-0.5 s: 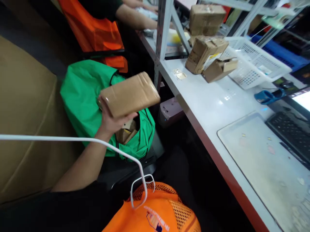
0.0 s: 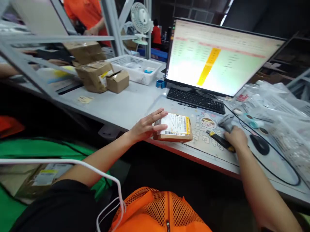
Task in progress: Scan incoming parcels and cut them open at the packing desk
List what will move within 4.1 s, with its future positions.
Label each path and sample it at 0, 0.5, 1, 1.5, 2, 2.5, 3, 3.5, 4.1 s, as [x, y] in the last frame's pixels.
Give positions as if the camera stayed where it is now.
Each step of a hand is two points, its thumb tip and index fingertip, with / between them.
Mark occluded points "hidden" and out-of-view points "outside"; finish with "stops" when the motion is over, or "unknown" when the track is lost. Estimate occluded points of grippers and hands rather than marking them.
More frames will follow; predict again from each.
small taped cardboard box: [173, 128] [183, 128] [170, 123] [170, 122] [170, 122] [172, 125] [172, 127] [171, 127] [176, 120]
grey barcode scanner: [227, 124] [236, 126] [226, 123] [231, 130] stops
black and yellow utility knife: [221, 140] [221, 140] [221, 140] [221, 140] [221, 140] [214, 133] [205, 135] [206, 146] [211, 144]
left hand: [159, 128]/[165, 128] [167, 125]/[177, 127] [164, 130]/[157, 114] [164, 129]/[155, 114] [164, 129]/[156, 114] [165, 133]/[159, 115] [165, 135]/[161, 117] [163, 131]/[161, 118] [168, 131]/[157, 109]
right hand: [225, 131]/[232, 130] [238, 138]/[224, 132] [224, 131]/[229, 126] [212, 109]/[214, 106] [206, 109]/[211, 107] [208, 129]/[205, 127] [194, 121]/[187, 122] [190, 134]/[185, 131] [203, 128]/[199, 125]

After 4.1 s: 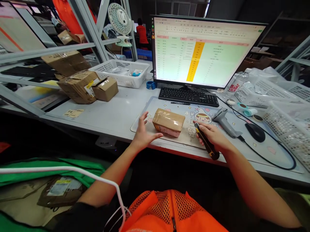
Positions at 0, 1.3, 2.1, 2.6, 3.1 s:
small taped cardboard box: [169, 122] [161, 128] [172, 127] stops
black and yellow utility knife: [206, 140] [196, 124] [208, 135] [217, 137] [217, 137]
left hand: [161, 134]/[147, 113] [166, 138]/[158, 123] [164, 131]/[158, 112] [170, 123]/[166, 121] unknown
right hand: [197, 126]/[193, 123] [171, 131]/[169, 127] [203, 132]/[201, 126] [175, 131]/[173, 127] [174, 132]/[173, 128]

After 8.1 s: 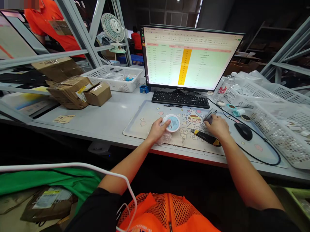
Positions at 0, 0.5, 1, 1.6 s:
grey barcode scanner: [210, 119] [210, 118] [191, 127] [207, 114]
right hand: [206, 120]/[212, 117] [210, 122]/[214, 121] [190, 134]/[192, 130] [203, 112]/[206, 108]

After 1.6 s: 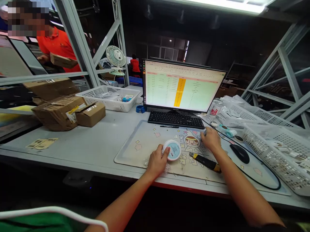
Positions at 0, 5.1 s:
left hand: [168, 147]/[166, 152] [90, 154]/[86, 125]
right hand: [200, 133]/[203, 129] [206, 144]/[214, 139]

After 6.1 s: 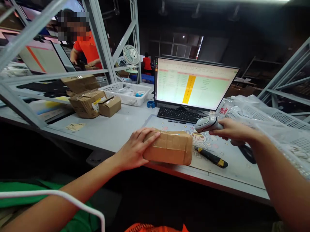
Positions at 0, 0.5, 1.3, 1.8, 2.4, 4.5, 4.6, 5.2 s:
large taped cardboard box: [168, 147] [159, 135] [158, 136] [162, 143] [163, 133] [167, 144] [165, 143] [156, 140]
grey barcode scanner: [209, 124] [213, 134] [216, 138] [218, 141] stops
black and yellow utility knife: [211, 157] [211, 157] [211, 157] [206, 152] [201, 156] [214, 171] [214, 173] [181, 133]
left hand: [150, 154]/[159, 133] [149, 146]/[142, 116] [151, 146]/[146, 134] [147, 144]/[142, 128] [158, 143]/[166, 118] [149, 152]/[147, 137] unknown
right hand: [210, 131]/[212, 130] [211, 139]/[216, 137] [198, 124]/[199, 120] [198, 151]/[197, 143] [198, 141]/[189, 133] [196, 151]/[195, 156] [200, 152]/[196, 152] [159, 138]/[161, 135]

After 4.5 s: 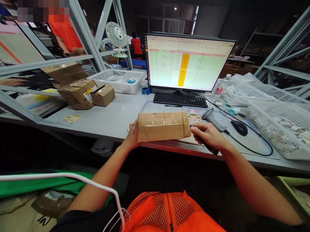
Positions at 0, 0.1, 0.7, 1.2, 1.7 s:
large taped cardboard box: [164, 126] [162, 126] [153, 123] [166, 119] [166, 119]
black and yellow utility knife: [205, 142] [206, 143] [175, 111] [223, 123] [201, 131]
right hand: [190, 127]/[190, 133] [193, 128]/[191, 129] [155, 120]/[157, 117] [207, 124]/[204, 117] [179, 109]/[177, 105]

